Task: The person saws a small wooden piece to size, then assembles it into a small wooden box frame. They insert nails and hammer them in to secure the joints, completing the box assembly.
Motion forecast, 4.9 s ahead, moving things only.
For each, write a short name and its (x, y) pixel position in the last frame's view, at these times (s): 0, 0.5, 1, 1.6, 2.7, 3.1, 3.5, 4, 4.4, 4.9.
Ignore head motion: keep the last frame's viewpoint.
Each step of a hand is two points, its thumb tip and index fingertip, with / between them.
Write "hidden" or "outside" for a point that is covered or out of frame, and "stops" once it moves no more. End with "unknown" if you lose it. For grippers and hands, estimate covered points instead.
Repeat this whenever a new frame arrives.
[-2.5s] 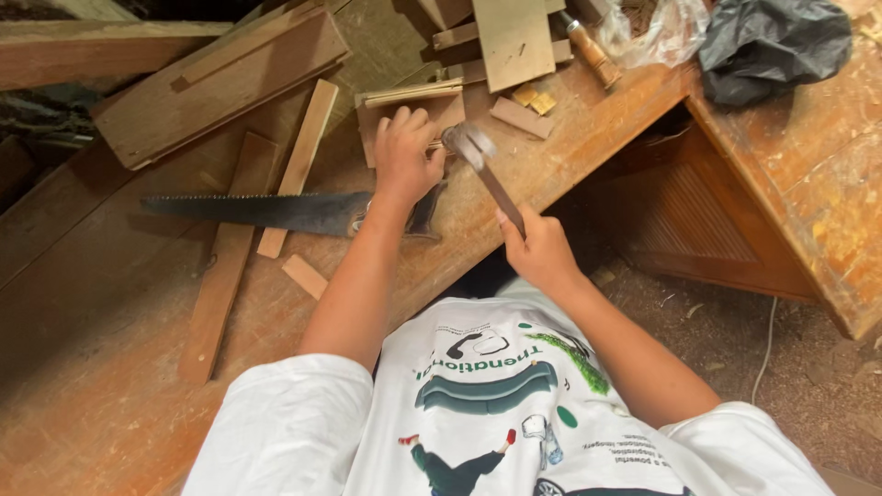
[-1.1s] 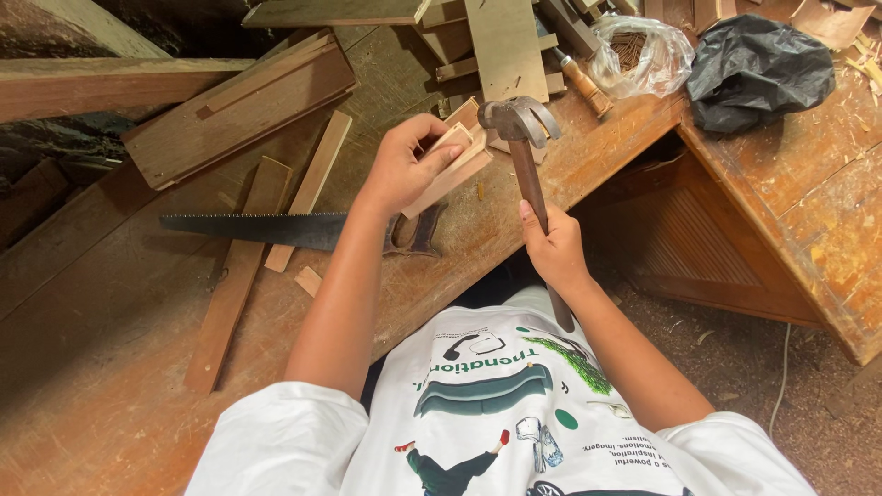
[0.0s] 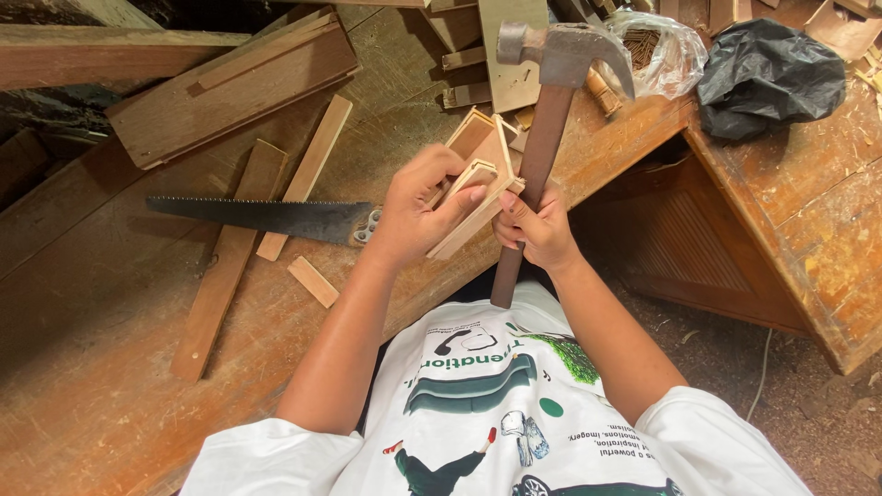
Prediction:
claw hammer with wooden handle: (543, 145) (536, 125) (522, 154) (665, 122) (778, 109) (555, 168) (515, 168) (514, 142) (488, 123) (451, 127)
small wooden box frame: (473, 179) (465, 166) (439, 146) (454, 166) (454, 166) (454, 166) (454, 166) (454, 146) (460, 116) (466, 107)
small nail: hidden hidden hidden hidden hidden (550, 195) (523, 186) (489, 175) (462, 165) (457, 157)
left hand: (481, 194)/(473, 177) (442, 149)/(437, 132) (434, 123)/(406, 107) (632, 83)/(638, 72) (678, 105)/(672, 97) (548, 206)/(538, 209) (509, 201)/(502, 206) (471, 198)/(431, 168) (447, 173)/(422, 132) (459, 169)/(450, 151)
right hand: (509, 197)/(499, 192) (519, 134)/(511, 152) (516, 161)/(505, 170) (657, 132)/(645, 151) (739, 137)/(742, 138) (561, 208)/(546, 187) (520, 202)/(515, 194) (503, 179)/(507, 174) (475, 156)/(472, 153) (456, 160)/(454, 153)

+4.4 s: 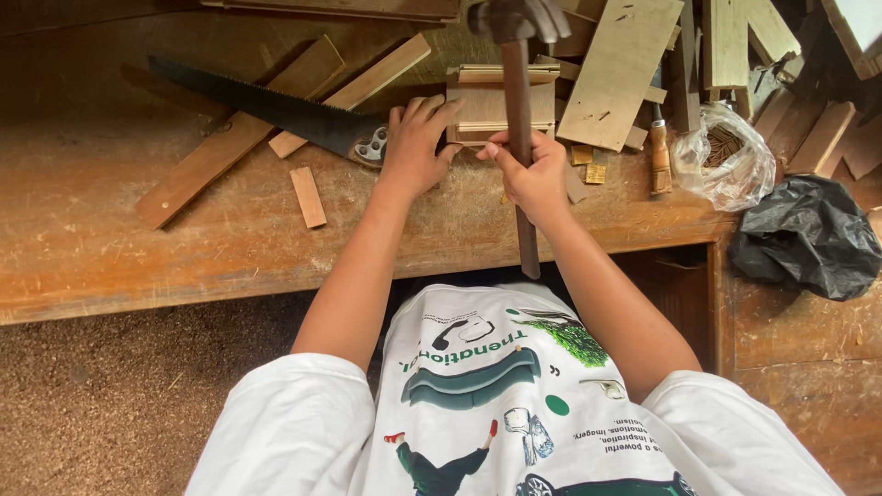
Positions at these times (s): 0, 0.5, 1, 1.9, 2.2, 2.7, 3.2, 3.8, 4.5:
claw hammer with wooden handle: (520, 124) (486, 108) (512, 138) (501, 98) (492, 104) (488, 106) (489, 111) (500, 128) (492, 196)
small wooden box frame: (499, 106) (508, 98) (499, 101) (496, 92) (494, 97) (497, 98) (494, 102) (489, 97) (484, 95)
small nail: (475, 149) (475, 138) (462, 132) (464, 115) (462, 119) (460, 116) (458, 119) stops
left hand: (459, 150)/(457, 98) (470, 150)/(472, 129) (459, 142)/(462, 132) (459, 120)/(460, 114) (459, 123)/(463, 116) (453, 126)/(461, 117) (452, 125)/(461, 116) (453, 126)/(458, 118) (449, 121)/(451, 113)
right hand: (492, 147)/(491, 143) (473, 141)/(475, 134) (498, 154)/(502, 154) (490, 131)/(502, 119) (492, 131)/(501, 124) (491, 138)/(498, 127) (490, 136)/(498, 131) (487, 147)/(487, 144) (491, 210)/(492, 216)

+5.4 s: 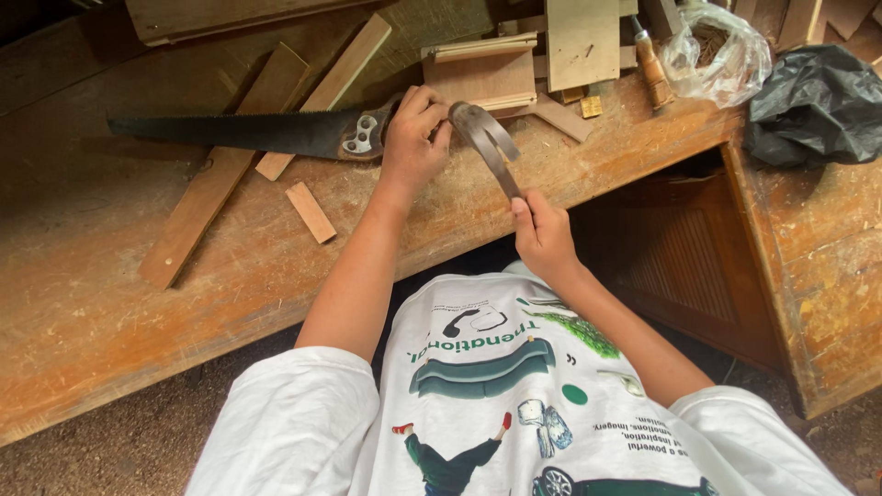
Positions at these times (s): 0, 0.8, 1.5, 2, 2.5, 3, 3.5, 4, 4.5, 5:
claw hammer with wooden handle: (507, 183) (519, 173) (509, 172) (524, 170) (516, 172) (509, 168) (507, 177) (516, 174) (504, 167) (527, 171)

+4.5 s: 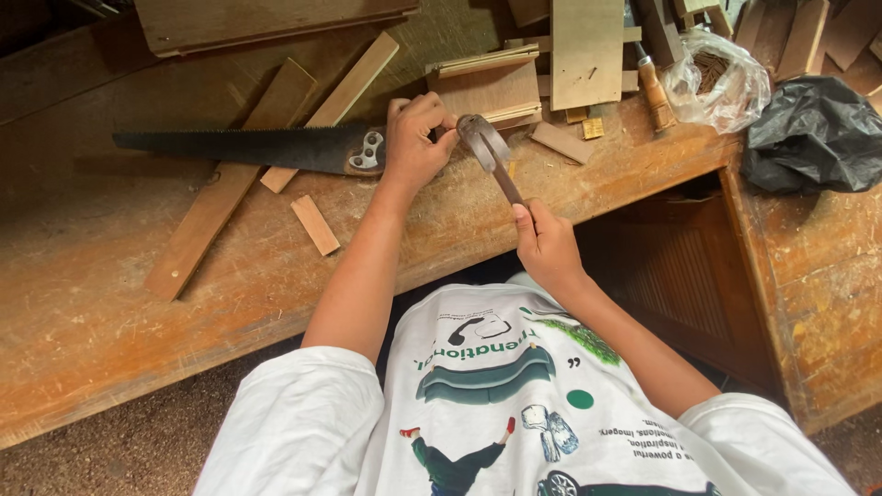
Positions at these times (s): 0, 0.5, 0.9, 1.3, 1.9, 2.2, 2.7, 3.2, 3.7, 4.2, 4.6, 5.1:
claw hammer with wooden handle: (506, 185) (528, 189) (516, 186) (514, 189) (523, 192) (527, 198) (526, 184) (602, 125) (593, 111) (535, 192) (497, 198) (508, 203)
left hand: (456, 132)/(447, 132) (459, 131)/(447, 131) (457, 132)/(448, 117) (458, 133)/(452, 119) (457, 128)/(453, 113) (454, 129)/(453, 113) (451, 130)/(450, 112) (447, 133)/(451, 116) (446, 137)/(450, 119) (440, 133)/(441, 114) stops
right hand: (516, 213)/(520, 225) (526, 209)/(525, 220) (524, 210)/(521, 223) (525, 212)/(521, 224) (527, 211)/(518, 221) (531, 211)/(521, 222) (532, 207)/(532, 215) (561, 165)/(592, 125) (557, 158)/(572, 111) (552, 184)/(533, 223) (515, 176)/(487, 215) (522, 183)/(487, 216)

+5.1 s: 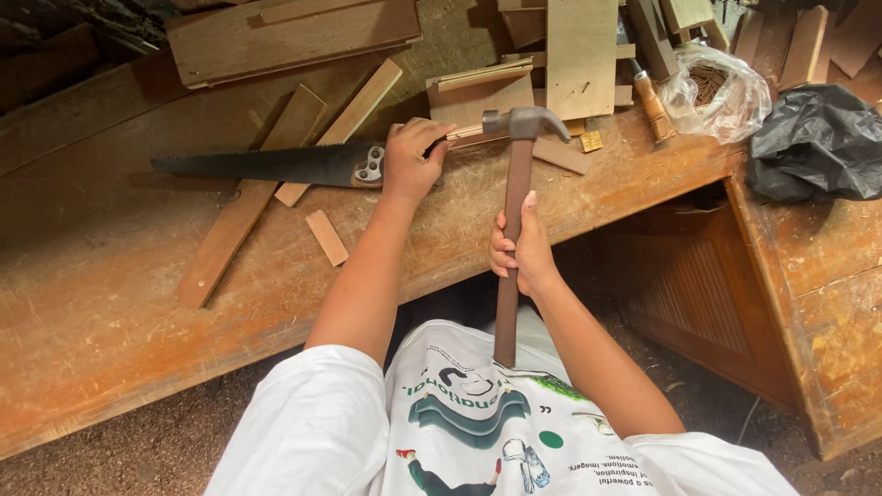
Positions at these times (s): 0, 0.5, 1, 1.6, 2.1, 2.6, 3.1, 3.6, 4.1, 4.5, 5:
claw hammer with wooden handle: (515, 214) (503, 217) (523, 206) (517, 208) (495, 198) (519, 209) (541, 193) (597, 140) (588, 140) (589, 139) (538, 212)
right hand: (528, 193)/(495, 227) (524, 195)/(492, 231) (532, 208)/(513, 237) (508, 217)/(506, 224) (501, 223)/(507, 232) (508, 215)/(536, 207) (521, 204)/(553, 187) (553, 178)/(587, 137) (537, 180)/(569, 137) (540, 182)/(566, 138) (537, 222)/(561, 214)

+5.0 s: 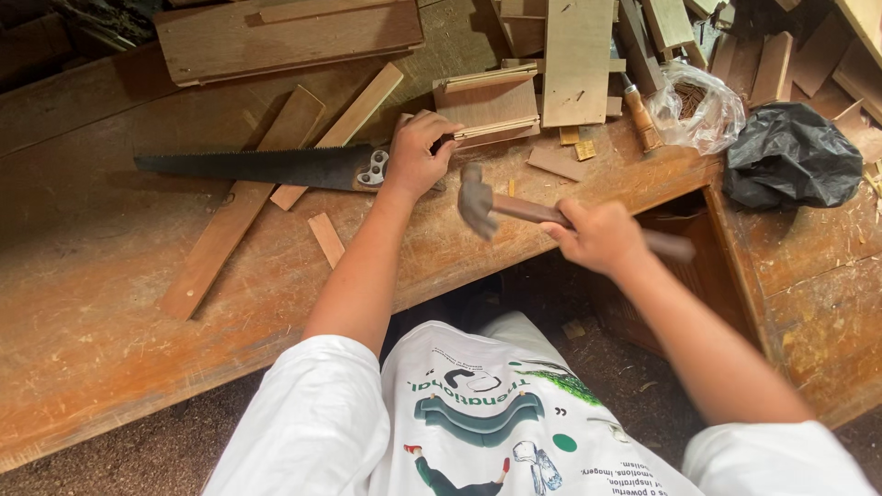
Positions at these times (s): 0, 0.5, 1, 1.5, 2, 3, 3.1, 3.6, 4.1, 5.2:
claw hammer with wooden handle: (544, 216) (510, 186) (510, 226) (556, 187) (519, 202) (497, 177) (509, 189) (516, 199) (499, 181) (597, 187)
small wooden box frame: (487, 106) (488, 101) (490, 105) (489, 102) (489, 103) (490, 99) (484, 104) (487, 99) (491, 102) (478, 128)
right hand: (544, 227)/(567, 219) (518, 214)/(514, 233) (508, 236)/(519, 236) (534, 200)/(570, 181) (531, 219)/(535, 219) (509, 212)/(509, 236) (517, 209)/(511, 232) (515, 212)/(509, 228) (511, 213)/(513, 231) (592, 188)/(581, 217)

